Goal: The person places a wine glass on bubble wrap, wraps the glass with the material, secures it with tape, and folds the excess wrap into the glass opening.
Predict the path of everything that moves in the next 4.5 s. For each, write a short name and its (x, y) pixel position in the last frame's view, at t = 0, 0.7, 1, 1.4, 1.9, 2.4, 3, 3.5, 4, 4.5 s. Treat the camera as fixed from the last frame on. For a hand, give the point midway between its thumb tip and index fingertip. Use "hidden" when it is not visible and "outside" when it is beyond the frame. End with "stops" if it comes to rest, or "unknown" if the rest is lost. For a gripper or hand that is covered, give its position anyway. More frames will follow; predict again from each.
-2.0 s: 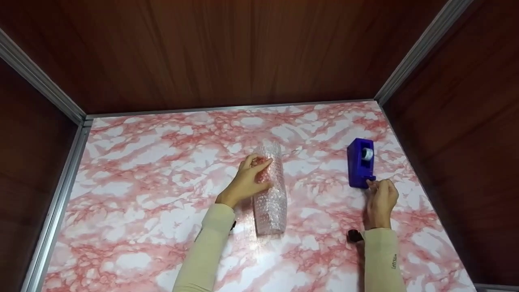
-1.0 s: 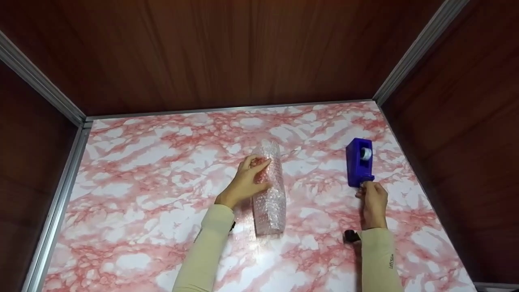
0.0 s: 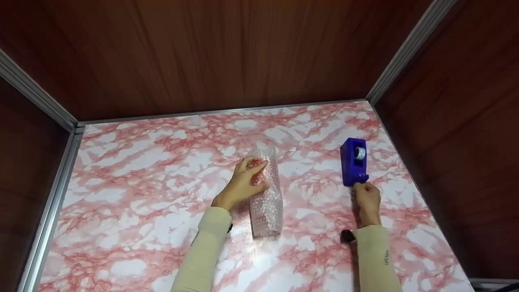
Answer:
piece of clear tape: (358, 181) (342, 181) (328, 180) (311, 171) (278, 168) hidden hidden hidden hidden hidden
right hand: (359, 185) (348, 184) (334, 178) (317, 169) (283, 169) (272, 171) stops

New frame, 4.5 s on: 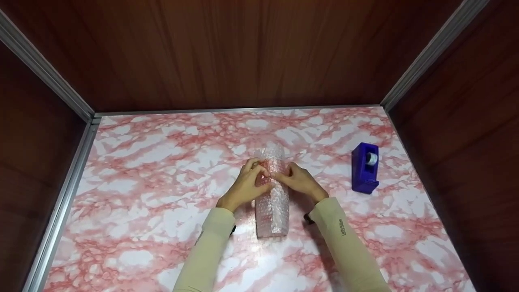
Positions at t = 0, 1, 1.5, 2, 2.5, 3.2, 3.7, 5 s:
bubble-wrapped red wine glass: (272, 192) (273, 188) (278, 173) (280, 175) (280, 176) (282, 180) (283, 182) (280, 185)
left hand: (274, 177) (268, 163) (273, 162) (273, 168) (274, 169) (276, 172) (276, 175) (280, 182)
right hand: (283, 172) (283, 167) (289, 166) (290, 168) (291, 169) (293, 172) (294, 174) (290, 184)

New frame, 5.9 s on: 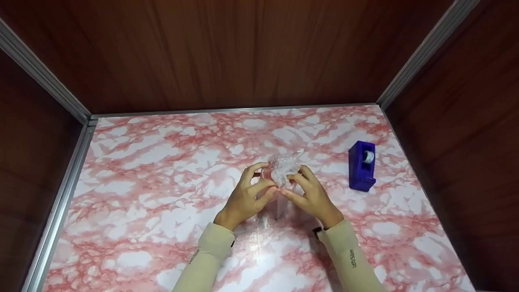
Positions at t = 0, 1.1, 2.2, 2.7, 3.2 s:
left hand: (279, 185) (279, 185) (282, 172) (280, 175) (279, 176)

